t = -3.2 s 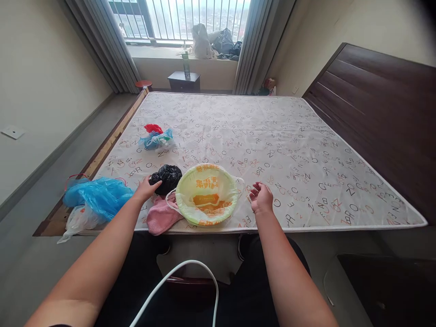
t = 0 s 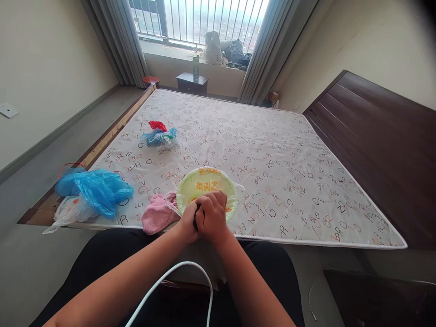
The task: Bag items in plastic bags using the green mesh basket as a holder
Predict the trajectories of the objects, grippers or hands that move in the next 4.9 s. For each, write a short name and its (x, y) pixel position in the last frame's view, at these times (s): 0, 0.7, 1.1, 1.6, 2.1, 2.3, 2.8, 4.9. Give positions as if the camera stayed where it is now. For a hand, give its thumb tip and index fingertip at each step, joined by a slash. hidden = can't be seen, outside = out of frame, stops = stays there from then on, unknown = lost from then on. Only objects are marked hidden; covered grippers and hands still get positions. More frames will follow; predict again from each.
green mesh basket: (207, 194) (207, 194) (207, 194) (205, 200) (205, 201) (204, 200) (206, 200) (212, 187)
white plastic bag with orange print: (208, 189) (208, 189) (208, 189) (207, 200) (207, 197) (206, 200) (208, 200) (212, 186)
black plastic bag: (198, 216) (190, 199) (216, 184) (198, 195) (204, 197) stops
left hand: (210, 199)/(213, 200) (193, 183)/(195, 178) (191, 178)/(190, 172) (187, 195)/(185, 192) (189, 195)/(189, 191) (189, 191)/(189, 188) (187, 188)/(188, 186) (184, 180)/(186, 186)
right hand: (199, 208)/(194, 205) (190, 212)/(185, 196) (216, 197)/(211, 187) (203, 199)/(198, 195) unknown

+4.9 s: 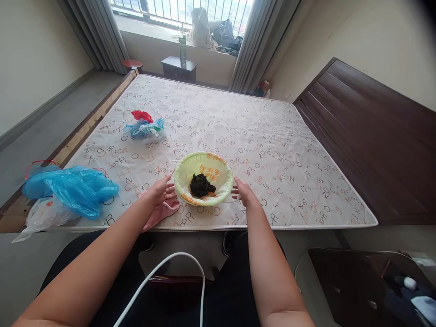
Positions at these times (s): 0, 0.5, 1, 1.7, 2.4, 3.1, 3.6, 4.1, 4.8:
green mesh basket: (203, 181) (202, 180) (203, 179) (202, 171) (200, 171) (202, 181) stops
black plastic bag: (201, 186) (201, 186) (201, 184) (201, 171) (200, 174) (203, 183) (201, 179) (200, 180) (201, 176)
left hand: (173, 175)/(175, 181) (179, 183)/(178, 183) (176, 180)/(176, 179) (179, 175)/(173, 172) (186, 179)/(182, 171) (184, 177)/(183, 172) (170, 163)/(169, 165) (162, 157)/(168, 157) (185, 176)/(184, 163)
right hand: (234, 176)/(231, 182) (224, 183)/(226, 186) (226, 180)/(228, 179) (227, 178)/(232, 173) unknown

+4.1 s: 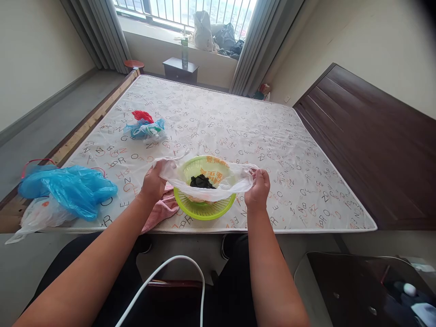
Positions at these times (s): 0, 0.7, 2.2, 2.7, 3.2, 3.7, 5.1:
white plastic bag with orange print: (205, 181) (207, 181) (215, 183) (209, 184) (207, 183) (207, 186) (204, 185)
black plastic bag: (202, 183) (202, 178) (209, 190) (205, 187) stops
left hand: (163, 158)/(169, 159) (186, 177)/(185, 165) (189, 182)/(193, 180) (200, 191)/(199, 161) (175, 162)/(179, 168) (156, 154)/(159, 159) (170, 161)/(171, 158)
right hand: (259, 170)/(255, 177) (234, 173)/(236, 167) (246, 169)/(242, 169) (228, 176)/(224, 175) (253, 165)/(246, 169) (269, 165)/(258, 171) (236, 166)/(232, 166)

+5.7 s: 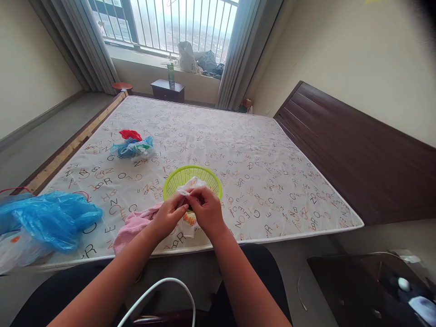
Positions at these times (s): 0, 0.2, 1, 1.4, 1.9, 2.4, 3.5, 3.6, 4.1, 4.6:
white plastic bag with orange print: (191, 204) (191, 205) (191, 207) (190, 207) (191, 211) (190, 210) (189, 191) (189, 191) (189, 193) (192, 190)
left hand: (189, 205)/(193, 196) (190, 202)/(193, 204) (187, 193)/(186, 194) (186, 194)/(183, 192) (187, 207)/(191, 206) (186, 205)/(190, 204) (156, 188)/(155, 191) (157, 187)/(155, 189) (164, 188)/(162, 190) (181, 202)/(173, 189)
right hand: (189, 195)/(188, 196) (188, 197)/(186, 197) (193, 196)/(193, 195) (185, 203)/(180, 203) (186, 206)/(186, 194) (193, 196)/(192, 195) (241, 180)/(240, 179) (232, 182)/(230, 178) (200, 205)/(201, 192) (214, 197)/(209, 183)

